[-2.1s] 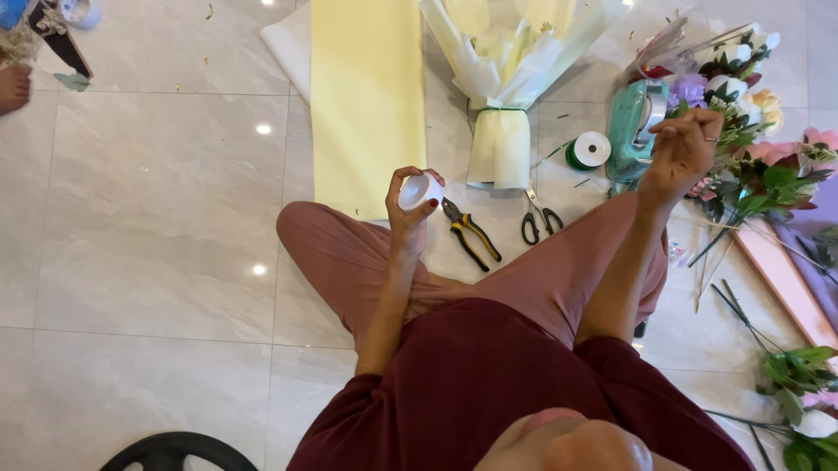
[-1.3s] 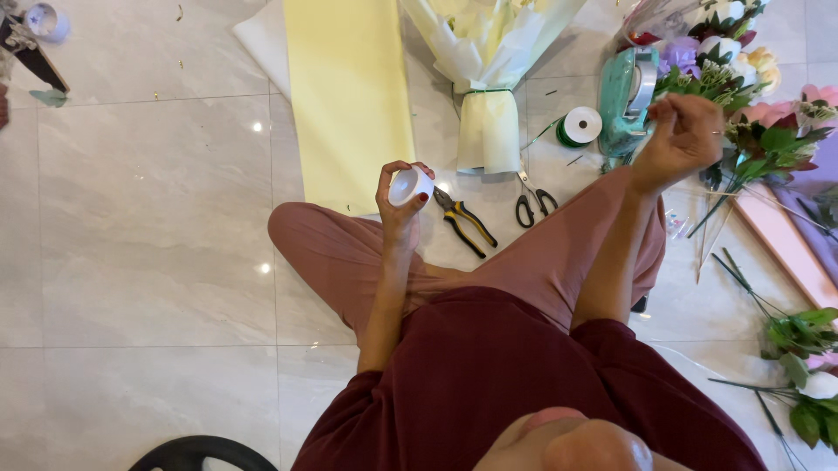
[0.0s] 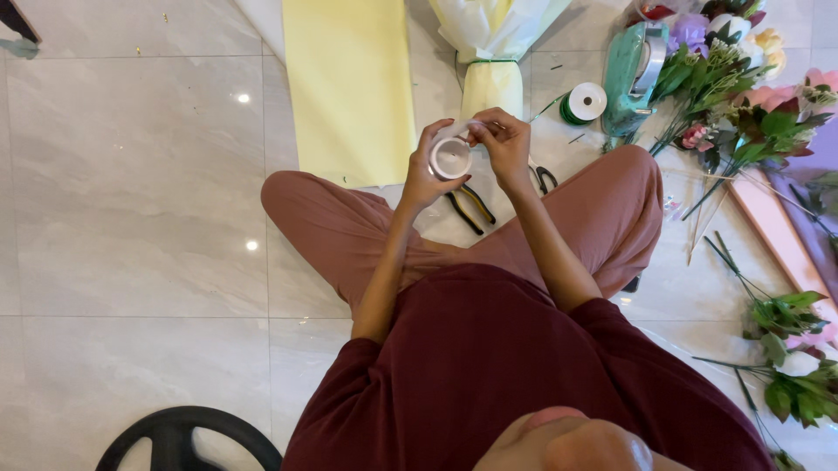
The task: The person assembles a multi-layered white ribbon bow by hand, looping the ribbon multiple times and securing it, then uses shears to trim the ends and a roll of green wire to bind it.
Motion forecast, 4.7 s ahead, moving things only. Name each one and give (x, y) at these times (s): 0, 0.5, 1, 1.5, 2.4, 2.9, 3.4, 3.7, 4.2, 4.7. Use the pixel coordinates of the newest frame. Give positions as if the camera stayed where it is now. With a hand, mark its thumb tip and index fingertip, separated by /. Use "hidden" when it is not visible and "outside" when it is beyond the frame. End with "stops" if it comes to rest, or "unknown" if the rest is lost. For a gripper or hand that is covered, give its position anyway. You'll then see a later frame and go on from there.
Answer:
white satin ribbon: (458, 130) (506, 134) (512, 144) (458, 153) (498, 171) (493, 170) (476, 159) (499, 161) (479, 152) (458, 146)
white ribbon spool: (450, 158) (469, 180) (472, 178) (482, 170) stops
left hand: (469, 175)/(447, 119) (486, 191)/(475, 163) (525, 176)/(521, 177) (446, 136)/(467, 143) (485, 177)/(495, 165) (411, 130)/(427, 117) (456, 151)/(461, 139) (450, 149)/(451, 152) (485, 173)/(476, 157) (461, 151)/(451, 149)
right hand: (471, 123)/(471, 123) (521, 110)/(515, 112) (533, 119)/(529, 114) (502, 175)/(493, 172) (506, 168)/(504, 173) (585, 199)/(566, 202) (489, 169)/(486, 182) (535, 171)/(526, 184) (491, 152)/(496, 150) (474, 160)/(484, 145)

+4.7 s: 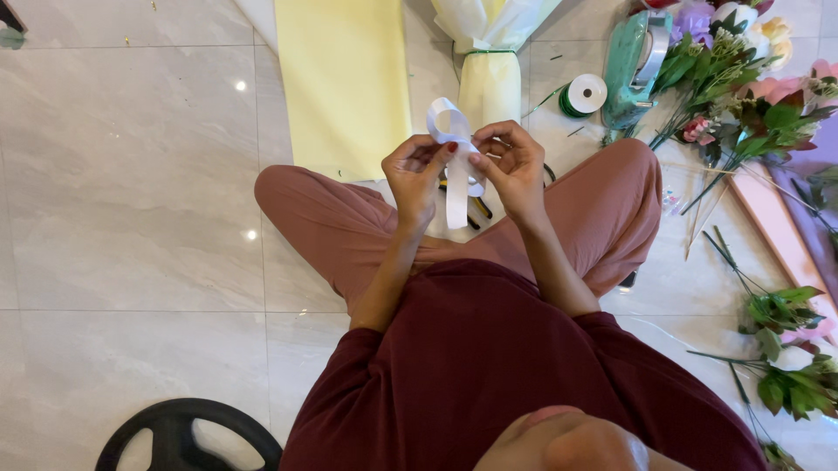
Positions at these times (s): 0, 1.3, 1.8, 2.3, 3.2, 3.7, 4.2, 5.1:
white satin ribbon: (453, 139) (447, 132) (438, 131) (384, 144) (248, 174) (437, 138) (403, 135) (460, 146)
left hand: (456, 144)/(446, 142) (464, 142)/(457, 135) (452, 138)/(444, 137) (395, 143)/(385, 137) (219, 167)/(211, 178) (443, 144)/(433, 135) (418, 138)/(408, 134) (464, 158)/(456, 153)
right hand: (470, 153)/(480, 137) (463, 136)/(466, 138) (451, 152)/(455, 146) (483, 182)/(485, 185) (595, 172)/(613, 154) (453, 172)/(455, 167) (469, 169)/(465, 170) (465, 157)/(476, 129)

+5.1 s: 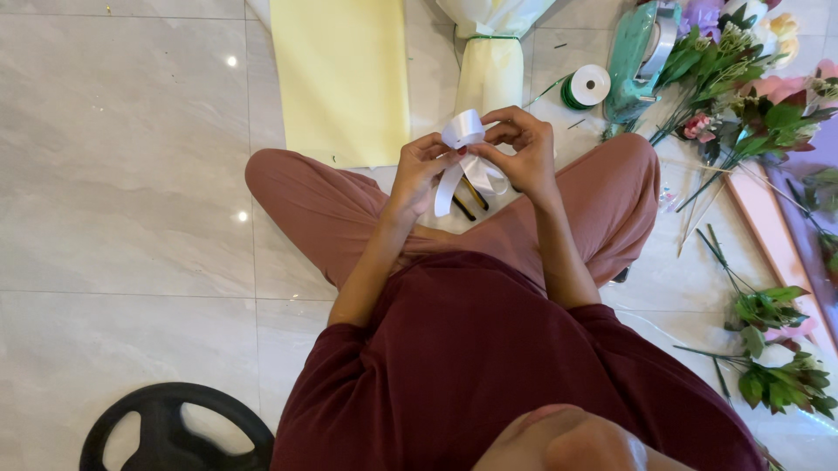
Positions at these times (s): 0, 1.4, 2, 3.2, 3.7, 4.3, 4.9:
white satin ribbon: (463, 139) (471, 148) (478, 140) (401, 152) (448, 138) (457, 140) (460, 136)
left hand: (467, 151)/(459, 145) (462, 153)/(444, 148) (454, 171)/(441, 160) (356, 122)/(357, 124) (462, 146)/(441, 144) (463, 151)/(446, 146) (465, 150)/(451, 138)
right hand: (469, 150)/(481, 121) (463, 157)/(467, 146) (530, 104)/(489, 113) (475, 214)/(474, 228) (461, 151)/(468, 146) (464, 153)/(474, 147) (464, 145)/(474, 142)

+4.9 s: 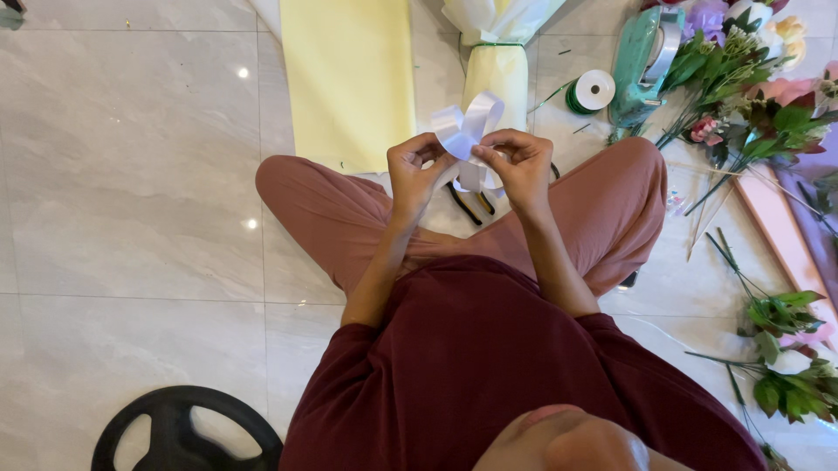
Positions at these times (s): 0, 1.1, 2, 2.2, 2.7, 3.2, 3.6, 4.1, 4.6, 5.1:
white satin ribbon: (465, 137) (466, 139) (468, 132) (466, 133) (465, 134) (388, 122) (478, 162) (481, 157) (485, 157) (481, 151)
left hand: (470, 151)/(456, 140) (467, 152)/(454, 138) (469, 147)/(455, 140) (471, 147)/(457, 141) (470, 148)/(456, 137) (386, 130)/(373, 124) (474, 163)/(465, 150) (478, 164)/(466, 146) (484, 163)/(469, 144) (476, 159)/(465, 147)
right hand: (469, 147)/(479, 143) (470, 150)/(481, 144) (473, 144)/(508, 114) (460, 147)/(477, 129) (464, 144)/(474, 146) (506, 212)/(496, 210) (503, 160)/(484, 163) (496, 161)/(506, 129) (493, 164)/(510, 109) (491, 164)/(507, 100)

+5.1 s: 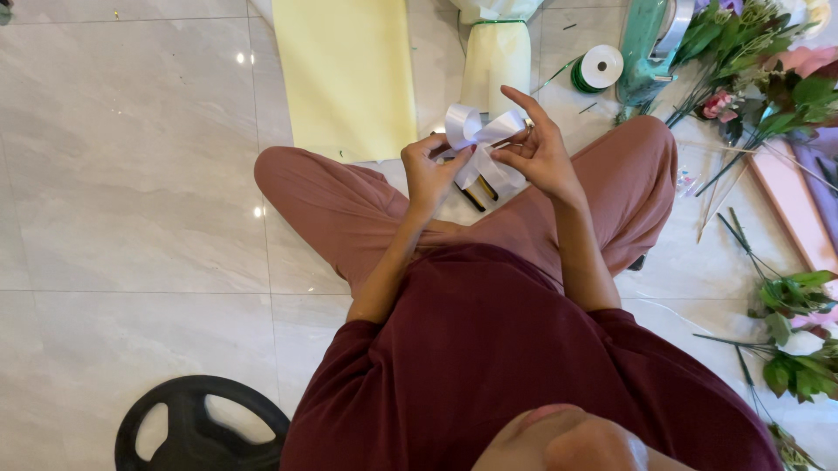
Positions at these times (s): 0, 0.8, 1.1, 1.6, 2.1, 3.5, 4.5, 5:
white satin ribbon: (481, 140) (489, 151) (487, 144) (484, 139) (482, 147) (401, 116) (467, 133) (467, 129)
left hand: (476, 149)/(464, 136) (483, 155)/(476, 149) (484, 150)/(470, 146) (478, 143)/(468, 145) (479, 153)/(468, 153) (365, 122)/(379, 137) (472, 145)/(455, 142) (474, 135)/(451, 118)
right hand: (491, 154)/(507, 86) (483, 155)/(507, 91) (485, 149)/(508, 91) (481, 149)/(510, 92) (557, 100)/(493, 97) (467, 232)/(463, 224) (472, 147)/(494, 149) (478, 140)/(515, 104)

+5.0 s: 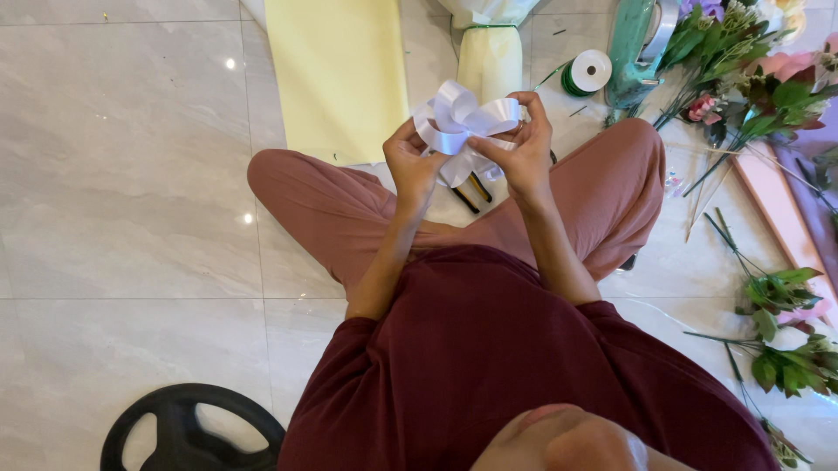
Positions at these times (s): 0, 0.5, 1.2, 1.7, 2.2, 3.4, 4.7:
white satin ribbon: (461, 127) (458, 120) (458, 124) (456, 126) (457, 125) (414, 110) (483, 142)
left hand: (468, 132)/(445, 116) (454, 131)/(440, 122) (454, 130)/(438, 130) (451, 131)/(436, 128) (463, 145)/(448, 127) (423, 121)/(411, 118) (484, 153)/(472, 140)
right hand: (471, 138)/(507, 103) (462, 136)/(481, 108) (457, 135)/(471, 125) (459, 139)/(471, 128) (458, 140)/(471, 128) (476, 150)/(479, 148) (487, 160)/(498, 151)

